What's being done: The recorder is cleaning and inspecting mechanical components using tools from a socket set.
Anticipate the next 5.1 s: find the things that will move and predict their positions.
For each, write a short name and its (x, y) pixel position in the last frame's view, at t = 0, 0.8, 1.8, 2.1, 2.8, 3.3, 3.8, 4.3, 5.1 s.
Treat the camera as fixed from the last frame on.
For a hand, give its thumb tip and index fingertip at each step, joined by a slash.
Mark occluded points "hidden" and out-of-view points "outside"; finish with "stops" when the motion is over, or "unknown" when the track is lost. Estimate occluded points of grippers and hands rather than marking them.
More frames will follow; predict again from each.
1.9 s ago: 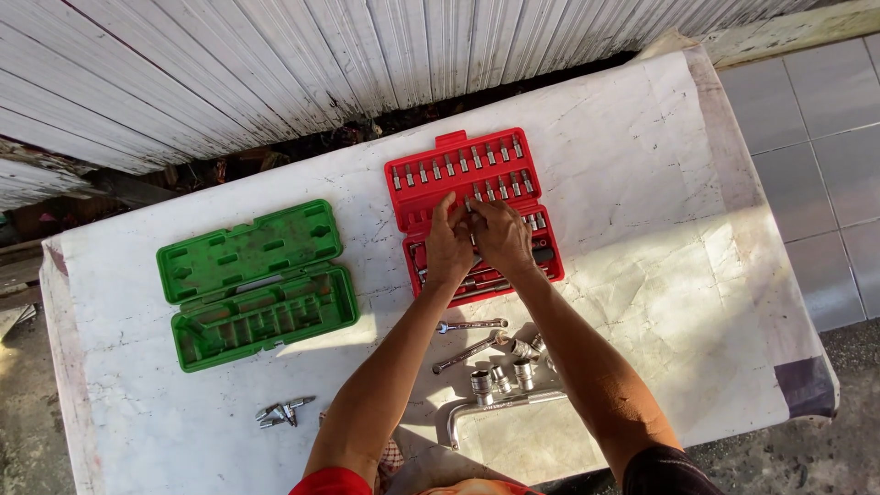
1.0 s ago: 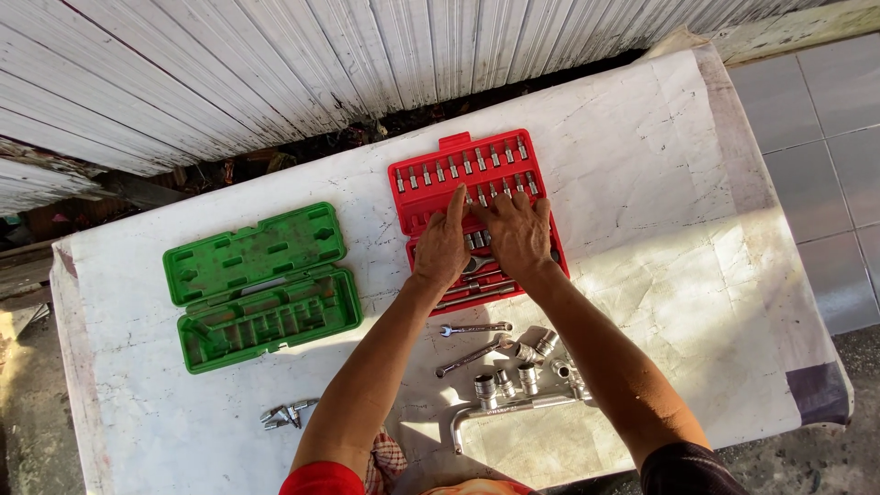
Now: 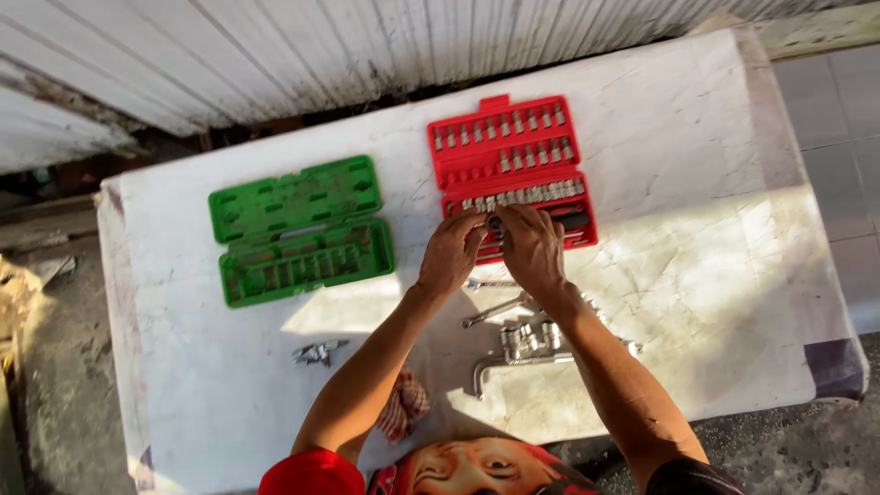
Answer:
red and white checkered rag: (404, 404) (373, 392) (386, 399) (341, 429) outside outside outside outside outside
small chrome bit socket: hidden hidden (361, 325) (342, 341) (309, 404) (315, 414) (310, 405) (322, 405) (326, 410)
left hand: (482, 231)/(482, 217) (343, 326)/(350, 318) (358, 333)/(360, 318) (337, 347)/(340, 326) (300, 415)/(303, 390) (305, 423)/(307, 395) (303, 420)/(307, 393) (312, 417)/(317, 392) (320, 427)/(325, 398)
right hand: (507, 228)/(499, 209) (385, 359)/(383, 344) (389, 372)/(380, 352) (346, 395)/(331, 369) (323, 456)/(296, 433) (306, 478)/(274, 458) (310, 464)/(301, 442) (328, 456)/(319, 431) (329, 457)/(310, 444)

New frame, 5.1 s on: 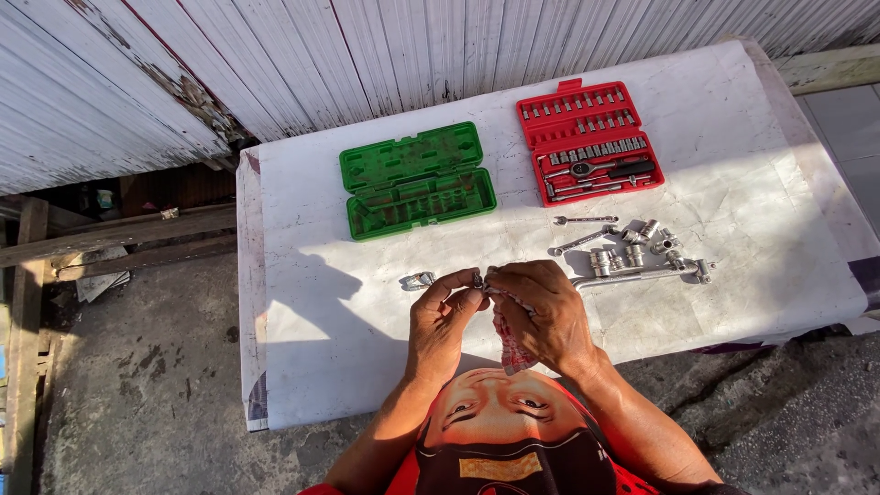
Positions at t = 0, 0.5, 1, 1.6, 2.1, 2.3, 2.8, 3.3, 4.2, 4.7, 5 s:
left hand: (476, 296)/(477, 275) (475, 296)/(479, 276) (476, 295)/(479, 275) (478, 293)/(482, 275) (478, 296)/(482, 276) (472, 292)/(478, 273) (469, 291)/(469, 267) (472, 293)/(473, 272) (463, 292)/(467, 273) (456, 290)/(455, 263) (458, 291)/(453, 273)
right hand: (501, 300)/(493, 277) (502, 299)/(505, 281) (497, 303)/(495, 286) (505, 290)/(512, 275) (501, 298)/(504, 276) (500, 301)/(492, 280) (487, 321)/(488, 281) (506, 301)/(497, 282) (496, 303)/(489, 283) stops

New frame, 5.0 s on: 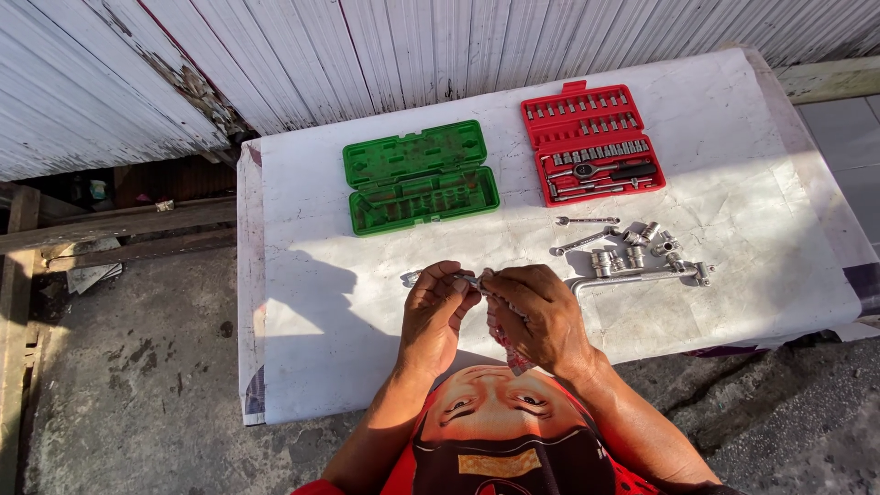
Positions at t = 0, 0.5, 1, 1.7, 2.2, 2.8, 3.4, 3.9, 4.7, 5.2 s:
red and white checkered rag: (509, 331) (509, 330) (513, 328) (492, 333) (453, 341) (436, 348) (492, 333) (516, 327) stops
small chrome bit socket: (469, 279) (476, 280) (485, 284) (467, 286) (436, 294) (421, 294) (453, 281) (466, 279) stops
left hand: (461, 286)/(456, 268) (464, 288)/(462, 280) (474, 298)/(476, 286) (458, 295)/(464, 273) (428, 304)/(433, 281) (416, 301)/(422, 282) (448, 288)/(448, 270) (456, 279)/(456, 264) (453, 282)/(460, 267) (449, 281)/(454, 264)
right hand: (496, 300)/(487, 277) (496, 299)/(491, 274) (502, 298)/(493, 271) (478, 302)/(472, 281) (445, 310)/(436, 286) (429, 321)/(423, 298) (472, 304)/(464, 284) (498, 294)/(491, 271) (499, 307)/(482, 282) (494, 295)/(484, 272)

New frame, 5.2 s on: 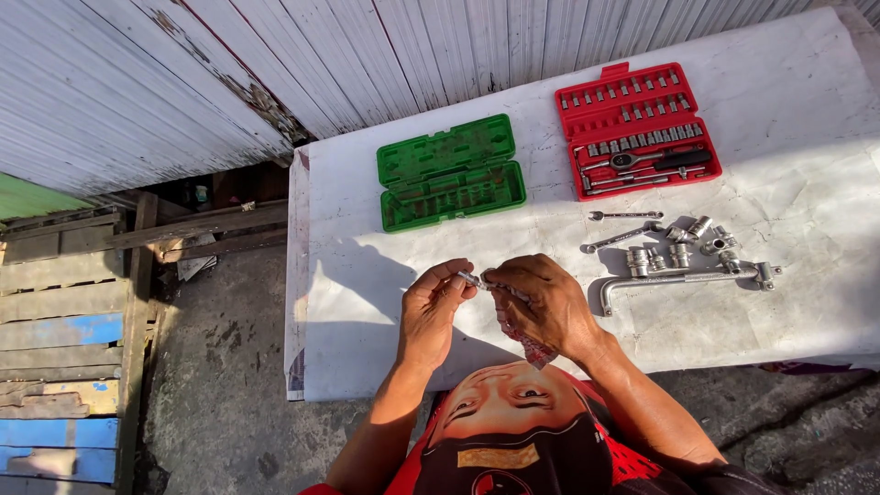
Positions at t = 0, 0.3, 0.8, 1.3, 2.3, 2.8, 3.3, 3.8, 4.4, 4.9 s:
small chrome bit socket: (472, 279) (480, 273) (478, 272) (480, 268) stops
left hand: (460, 282)/(466, 265) (470, 288)/(469, 274) (476, 288)/(477, 272) (472, 284)/(475, 268) (480, 284)/(482, 268) (476, 279)/(479, 263) (476, 278)/(479, 261) (479, 280)/(481, 260) stops
right hand: (501, 298)/(491, 274) (501, 285)/(498, 261) (495, 289)/(491, 265) (508, 284)/(503, 258) (511, 285)/(509, 259) (509, 294)/(499, 269) stops

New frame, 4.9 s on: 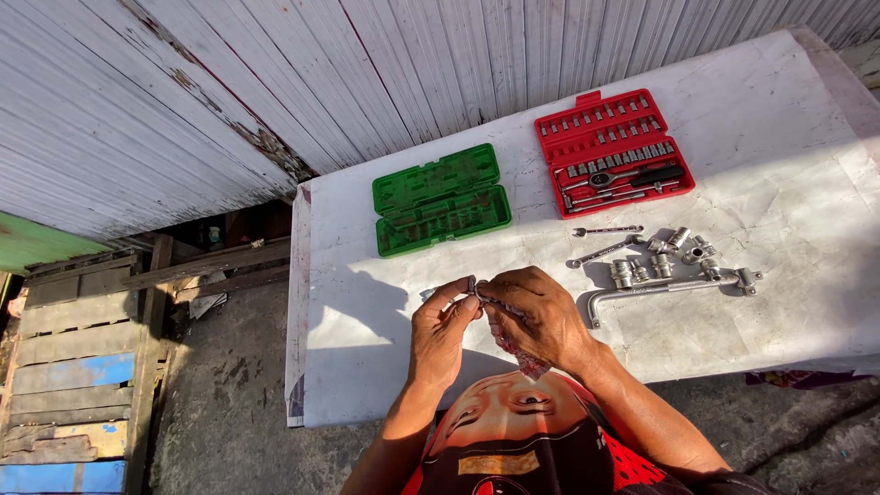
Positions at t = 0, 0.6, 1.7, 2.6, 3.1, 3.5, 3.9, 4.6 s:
left hand: (473, 302)/(472, 284) (471, 302)/(473, 283) (460, 295)/(466, 279) (458, 294)/(460, 272) (455, 293)/(451, 280) (455, 292)/(452, 282) (469, 302)/(466, 296) (465, 298)/(467, 276)

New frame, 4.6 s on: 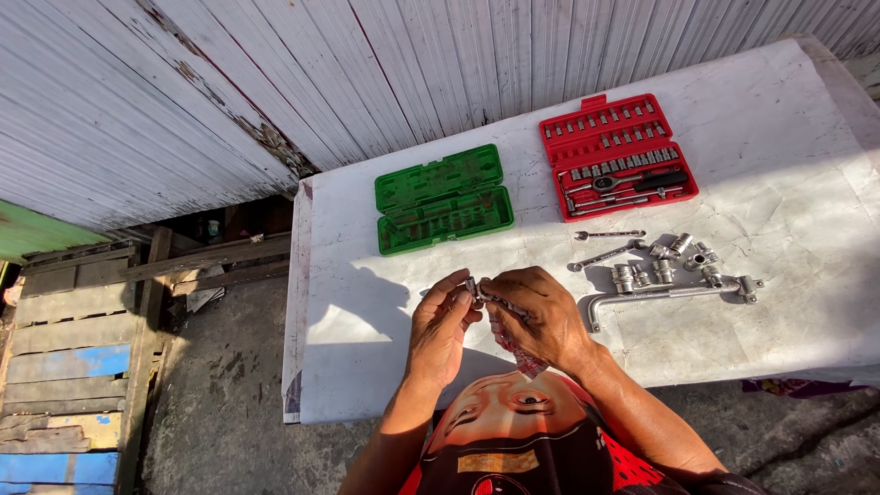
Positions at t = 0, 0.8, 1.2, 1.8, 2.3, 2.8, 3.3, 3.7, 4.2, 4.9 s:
red and white checkered rag: (514, 340) (512, 341) (511, 342) (517, 341) (514, 343) (513, 344) (500, 321) (512, 333) (495, 321) (452, 309)
small chrome bit socket: (472, 287) (470, 284) (471, 289) (461, 294) (463, 295) (468, 292) (471, 288) (478, 294) (476, 298) (451, 297)
left hand: (465, 296)/(468, 275) (466, 298)/(465, 272) (469, 301)/(470, 279) (465, 303)/(447, 263) (464, 305)/(436, 262) (467, 307)/(463, 280) (469, 305)/(467, 280) (471, 305)/(473, 286) (470, 309)/(473, 292) (445, 306)/(456, 289)
right hand: (492, 307)/(487, 285) (491, 311)/(483, 287) (489, 314)/(480, 290) (492, 309)/(486, 288) (488, 312)/(482, 290) (489, 316)/(481, 293) (483, 334)/(475, 289) (501, 316)/(486, 285) (487, 320)/(474, 296) (451, 311)/(435, 288)

